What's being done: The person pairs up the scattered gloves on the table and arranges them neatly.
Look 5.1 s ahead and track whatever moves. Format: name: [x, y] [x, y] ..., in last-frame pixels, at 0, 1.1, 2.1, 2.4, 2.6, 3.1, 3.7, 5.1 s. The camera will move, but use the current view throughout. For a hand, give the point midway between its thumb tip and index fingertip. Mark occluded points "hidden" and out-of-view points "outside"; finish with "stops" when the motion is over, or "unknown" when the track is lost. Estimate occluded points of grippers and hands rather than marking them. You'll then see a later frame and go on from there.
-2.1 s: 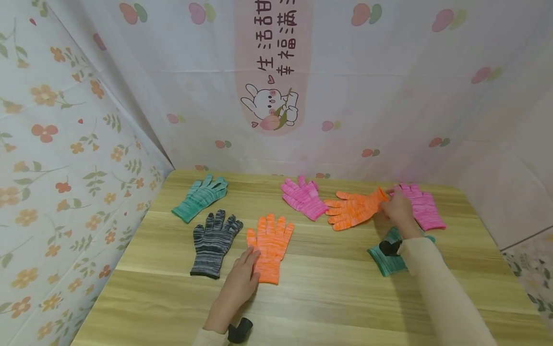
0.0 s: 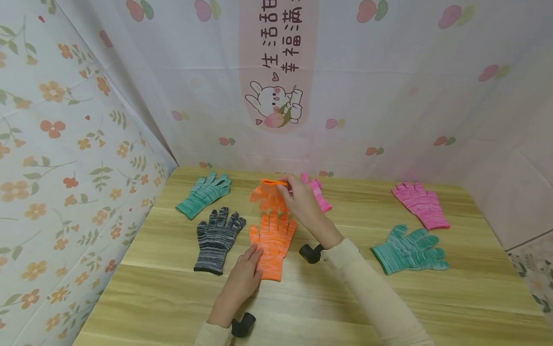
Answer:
orange knit glove: [271, 196] [273, 237] [274, 242] [273, 242] [273, 242] [272, 242] [273, 242] [278, 243]
left hand: [264, 261] [262, 263] [258, 264] [258, 264] [257, 263] [261, 259] [260, 251] [268, 234]
right hand: [280, 185] [275, 257] [278, 270] [276, 268] [276, 277] [280, 277] [268, 274] [268, 278]

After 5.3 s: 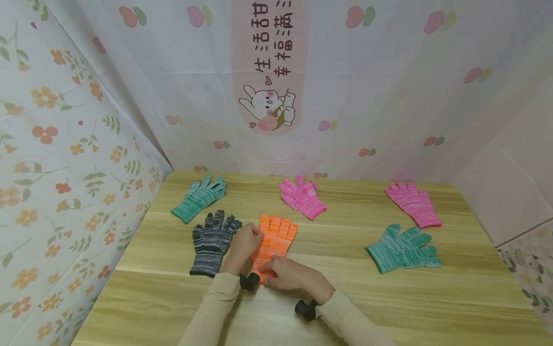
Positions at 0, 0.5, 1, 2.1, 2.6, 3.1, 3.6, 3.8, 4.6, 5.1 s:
left hand: [263, 237] [261, 236] [277, 258] [279, 260] [278, 260] [265, 265] [266, 268] [263, 268] [272, 264] [299, 273]
right hand: [264, 279] [266, 274] [287, 220] [288, 223] [288, 222] [291, 222] [278, 256] [277, 259] [302, 226] [320, 222]

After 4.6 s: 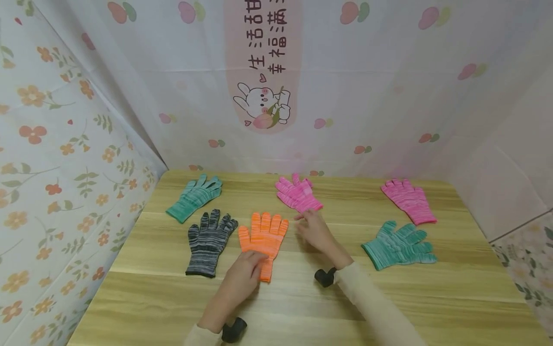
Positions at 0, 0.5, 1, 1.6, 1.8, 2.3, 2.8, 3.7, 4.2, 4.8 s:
pink knit glove: [299, 195] [305, 199] [315, 191] [311, 230] [310, 241] [313, 248] stops
left hand: [268, 263] [296, 271] [295, 271] [297, 275] [302, 273] [307, 274] stops
right hand: [298, 224] [317, 220] [327, 200] [318, 252] [315, 269] [326, 262] [325, 267] [384, 227] [414, 228] [437, 229]

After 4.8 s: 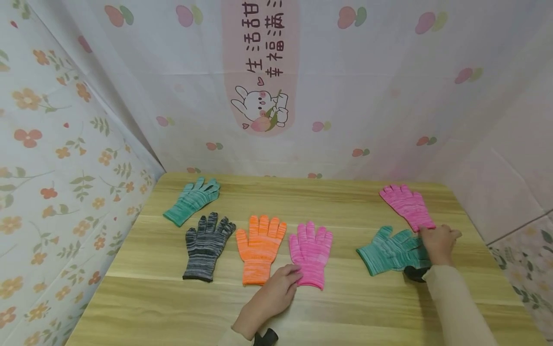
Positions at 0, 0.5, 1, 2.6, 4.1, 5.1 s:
pink knit glove: [409, 206] [411, 208] [391, 191] [310, 238] [310, 250] [312, 252]
right hand: [434, 231] [434, 230] [411, 178] [316, 226] [312, 279] [321, 273]

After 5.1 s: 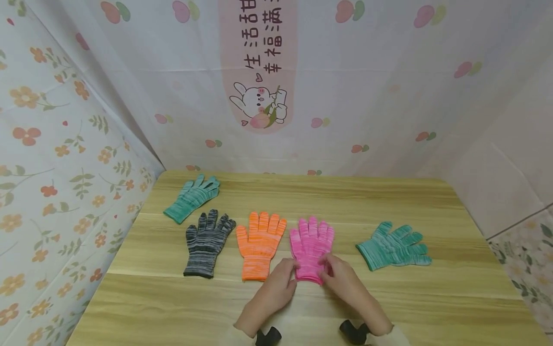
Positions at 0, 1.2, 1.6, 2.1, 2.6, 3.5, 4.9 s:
left hand: [301, 275] [305, 264] [310, 268] [313, 267] [313, 267] [316, 264] [303, 277]
right hand: [321, 269] [321, 265] [320, 265] [320, 262] [320, 262] [323, 258] [326, 258]

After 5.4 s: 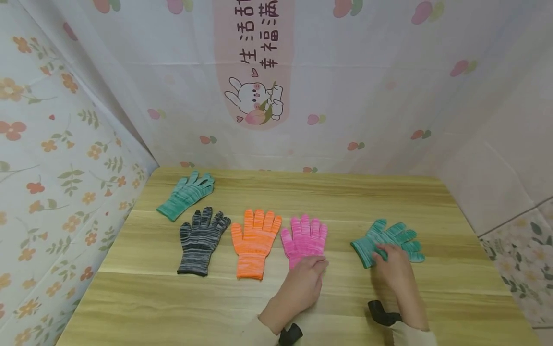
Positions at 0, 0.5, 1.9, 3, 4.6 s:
green knit glove: [386, 242] [383, 243] [357, 249] stops
left hand: [327, 270] [354, 273] [365, 290] [359, 286] [173, 212]
right hand: [377, 252] [374, 263] [374, 263] [374, 274] [374, 275]

